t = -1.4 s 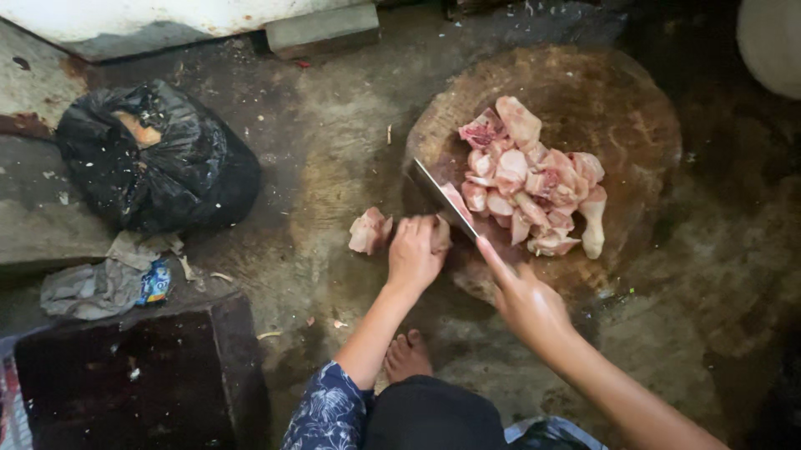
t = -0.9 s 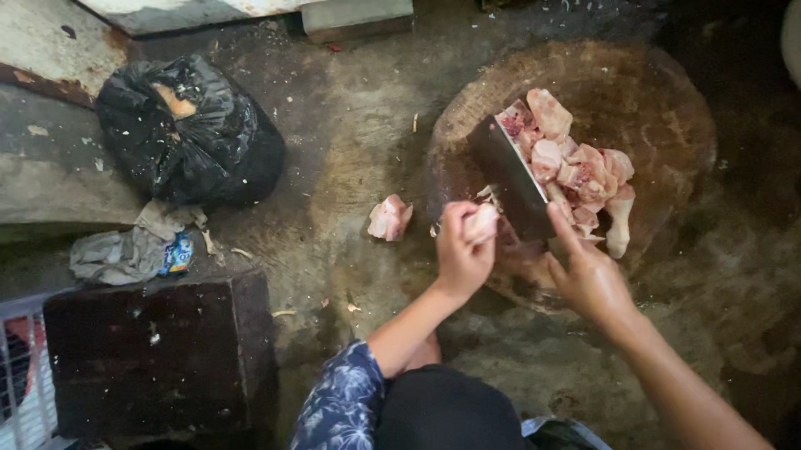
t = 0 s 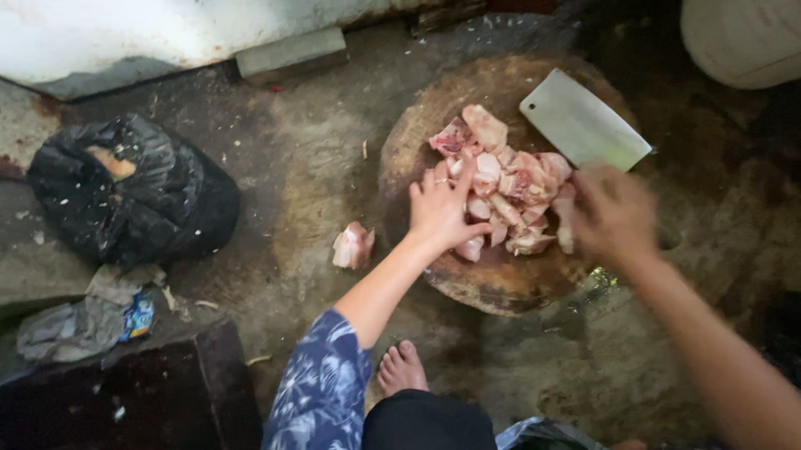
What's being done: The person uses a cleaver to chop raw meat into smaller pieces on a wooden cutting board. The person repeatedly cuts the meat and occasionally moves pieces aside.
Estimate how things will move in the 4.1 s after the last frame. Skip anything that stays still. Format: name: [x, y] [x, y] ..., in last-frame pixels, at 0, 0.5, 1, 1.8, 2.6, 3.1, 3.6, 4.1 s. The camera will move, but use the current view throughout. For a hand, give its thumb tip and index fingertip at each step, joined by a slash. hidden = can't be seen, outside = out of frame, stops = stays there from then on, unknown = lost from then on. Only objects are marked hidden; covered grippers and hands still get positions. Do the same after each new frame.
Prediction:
large raw chicken piece: [353, 246] [353, 246] [398, 249] [484, 255] [489, 267] [491, 254] [481, 254] [568, 314]
pile of chopped raw chicken: [507, 185] [499, 183] [491, 184] stops
left hand: [482, 230]/[464, 156] [453, 166]/[452, 144] [378, 227]/[358, 207] [482, 282]/[468, 222] [454, 245]/[462, 243] [491, 281]/[478, 230] [468, 272]/[465, 262] [514, 286]/[520, 247]
right hand: [561, 204]/[577, 173] [540, 168]/[544, 138] [567, 187]/[574, 151] [503, 273]/[489, 239] [499, 283]/[497, 244] [501, 271]/[499, 248] [494, 278]/[500, 247] [573, 312]/[569, 287]

